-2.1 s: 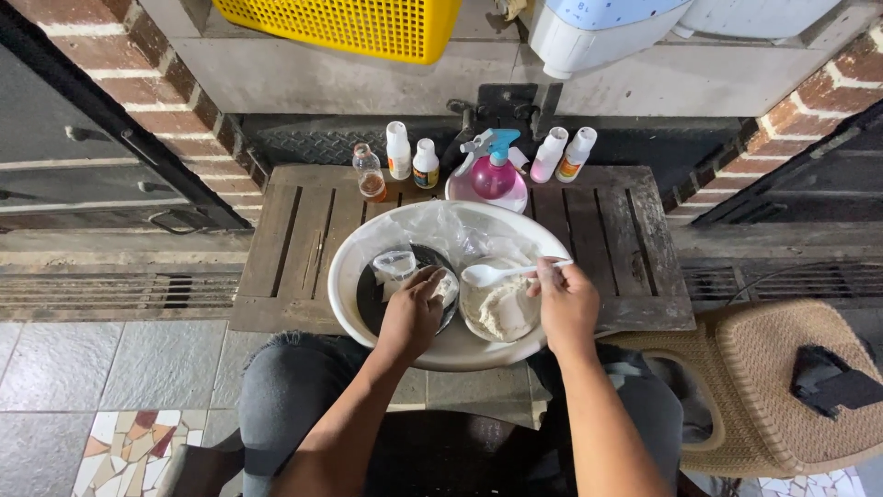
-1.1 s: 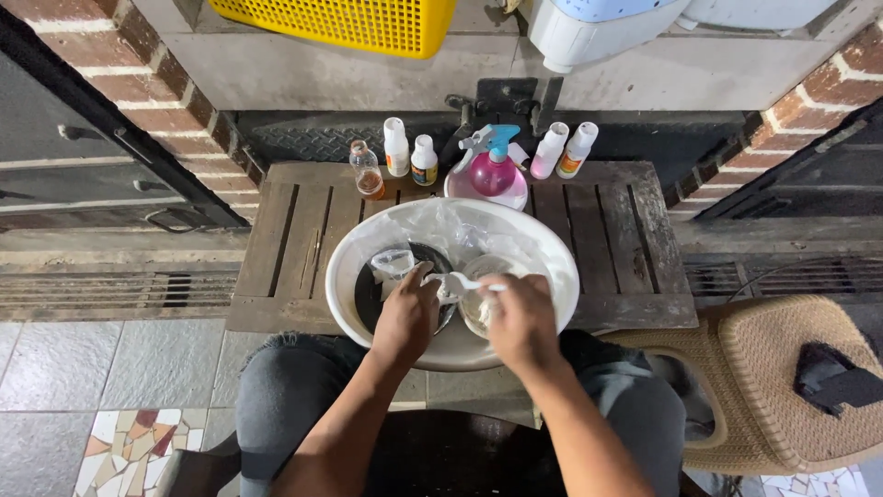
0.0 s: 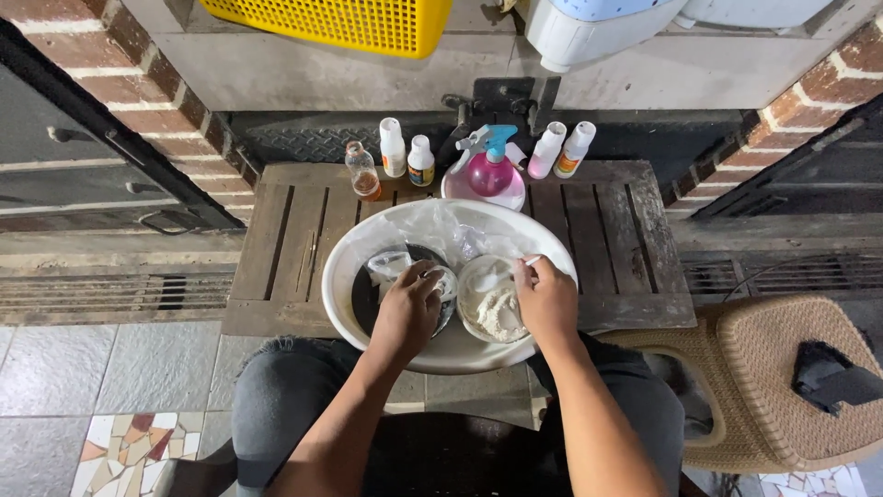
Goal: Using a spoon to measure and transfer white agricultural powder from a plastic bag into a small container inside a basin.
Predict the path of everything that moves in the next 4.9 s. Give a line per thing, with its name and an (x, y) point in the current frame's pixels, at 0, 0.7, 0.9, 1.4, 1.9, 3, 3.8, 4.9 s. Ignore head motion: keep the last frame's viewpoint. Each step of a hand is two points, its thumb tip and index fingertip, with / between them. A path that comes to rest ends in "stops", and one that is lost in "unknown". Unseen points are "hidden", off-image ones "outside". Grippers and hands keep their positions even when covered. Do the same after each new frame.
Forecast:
white plastic spoon: (505, 273) (492, 290) (505, 285) (509, 281) (528, 266) (525, 268) (512, 269) (524, 261)
right hand: (514, 268)/(519, 267) (497, 286)/(500, 284) (514, 276)/(518, 275) (522, 272)/(523, 271) (546, 259)/(542, 259) (543, 260)/(540, 261) (540, 260)/(531, 262) (537, 255)/(538, 253)

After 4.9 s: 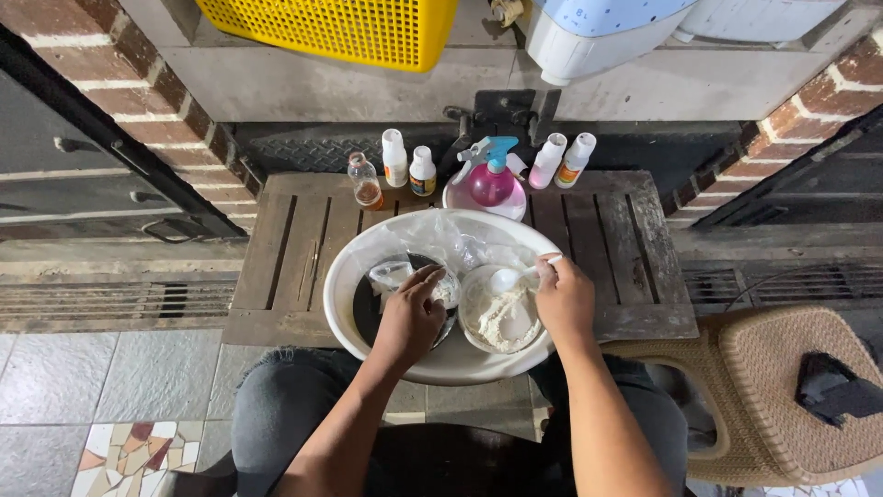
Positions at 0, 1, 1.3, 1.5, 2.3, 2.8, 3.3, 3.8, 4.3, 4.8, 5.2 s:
white plastic spoon: (526, 271) (521, 275) (505, 277) (487, 280) (453, 292) (522, 272) (504, 276) (499, 279) (506, 277) (509, 272) (497, 281)
left hand: (439, 304)/(442, 270) (428, 294)/(425, 290) (432, 290)/(428, 288) (432, 290)/(430, 288) (423, 286)/(426, 286) (422, 284)/(425, 283) (416, 280)/(420, 278) (426, 281)/(418, 276) (373, 248)/(381, 254) (432, 267)/(418, 271) (442, 282)/(428, 278)
right hand: (539, 264)/(539, 262) (547, 266)/(538, 268) (538, 263)/(527, 266) (510, 271)/(503, 273) (465, 302)/(459, 309) (536, 270)/(535, 268) (513, 264)/(518, 267) (507, 266)/(509, 270) (517, 264)/(516, 269) (518, 263)/(515, 266) (509, 272)/(503, 273)

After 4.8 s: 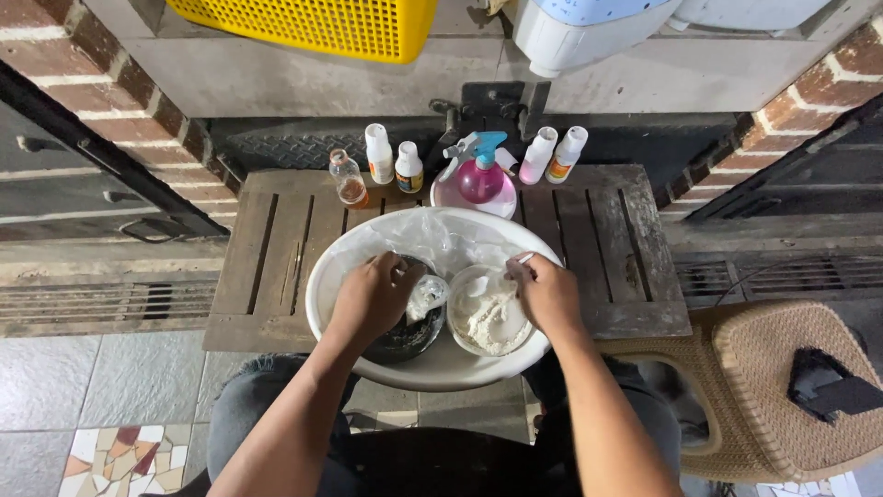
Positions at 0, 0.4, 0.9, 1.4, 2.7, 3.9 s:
white plastic spoon: (499, 275) (487, 284) (480, 298) (476, 300) (467, 320) (497, 275)
left hand: (419, 272)/(405, 275) (429, 287)/(415, 283) (413, 292)/(412, 290) stops
right hand: (508, 266)/(506, 268) (500, 275)/(494, 276) (487, 282)/(485, 283) (485, 293)/(483, 292) (471, 308)/(487, 328) (507, 269)/(508, 268)

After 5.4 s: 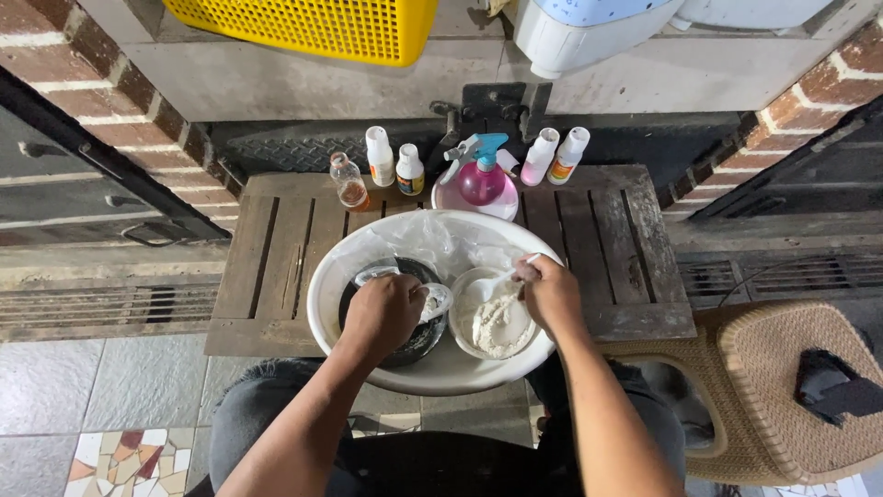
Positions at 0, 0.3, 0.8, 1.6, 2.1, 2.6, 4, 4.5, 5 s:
white plastic spoon: (504, 277) (495, 282) (492, 284) (513, 278) (445, 299) (499, 279) (494, 283) (495, 283) (506, 280)
right hand: (519, 263)/(513, 265) (508, 265)/(499, 275) (504, 271)/(497, 282) (537, 264)/(527, 266) (458, 303)/(450, 298) (508, 270)/(510, 268) (510, 267)/(501, 276) (509, 270)/(501, 282) (528, 263)/(522, 269)

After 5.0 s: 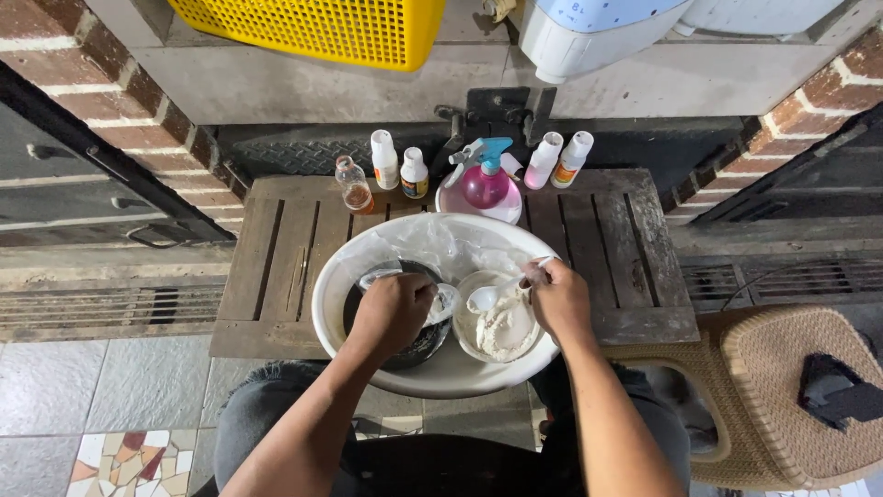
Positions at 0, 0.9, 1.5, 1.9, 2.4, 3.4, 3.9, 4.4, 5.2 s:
white plastic spoon: (509, 283) (520, 280) (470, 293) (452, 313) (450, 316) (446, 325) (527, 273) stops
right hand: (531, 266)/(525, 272) (535, 265)/(529, 277) (479, 295)/(476, 292) (464, 315)/(458, 323) (459, 314)/(457, 311) (453, 322)/(452, 323) (539, 262)/(541, 264) (540, 271)/(560, 266) (443, 300)/(458, 286)

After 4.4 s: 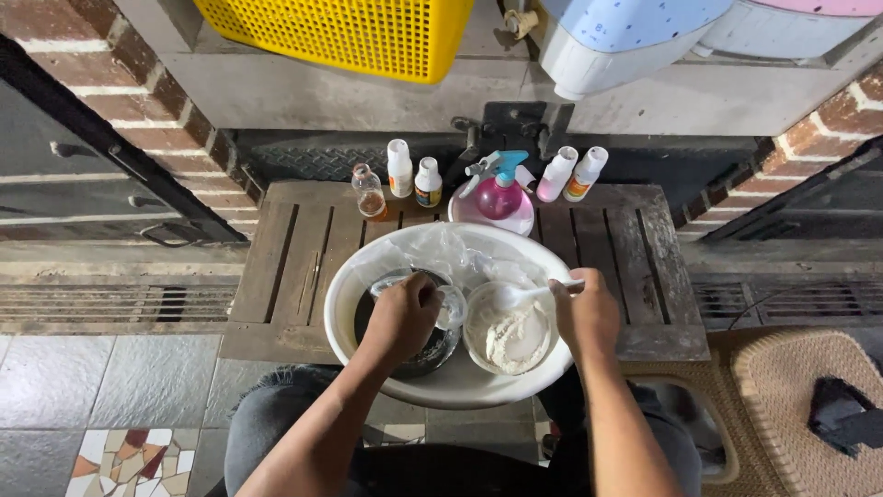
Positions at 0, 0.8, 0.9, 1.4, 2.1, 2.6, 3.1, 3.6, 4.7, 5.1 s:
small clear plastic bag of white powder: (448, 308) (457, 313) (458, 314) (449, 315) (455, 319) (449, 318) (443, 321) (445, 322) (434, 322) (434, 323)
left hand: (434, 298)/(434, 296) (453, 302)/(450, 300) (453, 303)/(448, 300) (433, 300)/(435, 298) (444, 301)/(451, 306) (444, 321)/(436, 308) (427, 320)/(418, 326) (429, 322)/(434, 323) (416, 324)/(426, 319) (416, 322)/(429, 319)
right hand: (551, 282)/(571, 278) (454, 307)/(470, 294) (459, 305)/(468, 301) (461, 310)/(456, 311) (472, 299)/(463, 296) (464, 322)/(458, 300) (460, 310)/(463, 302) (452, 327)/(443, 323) (457, 344)/(441, 340) (452, 348)/(438, 344)

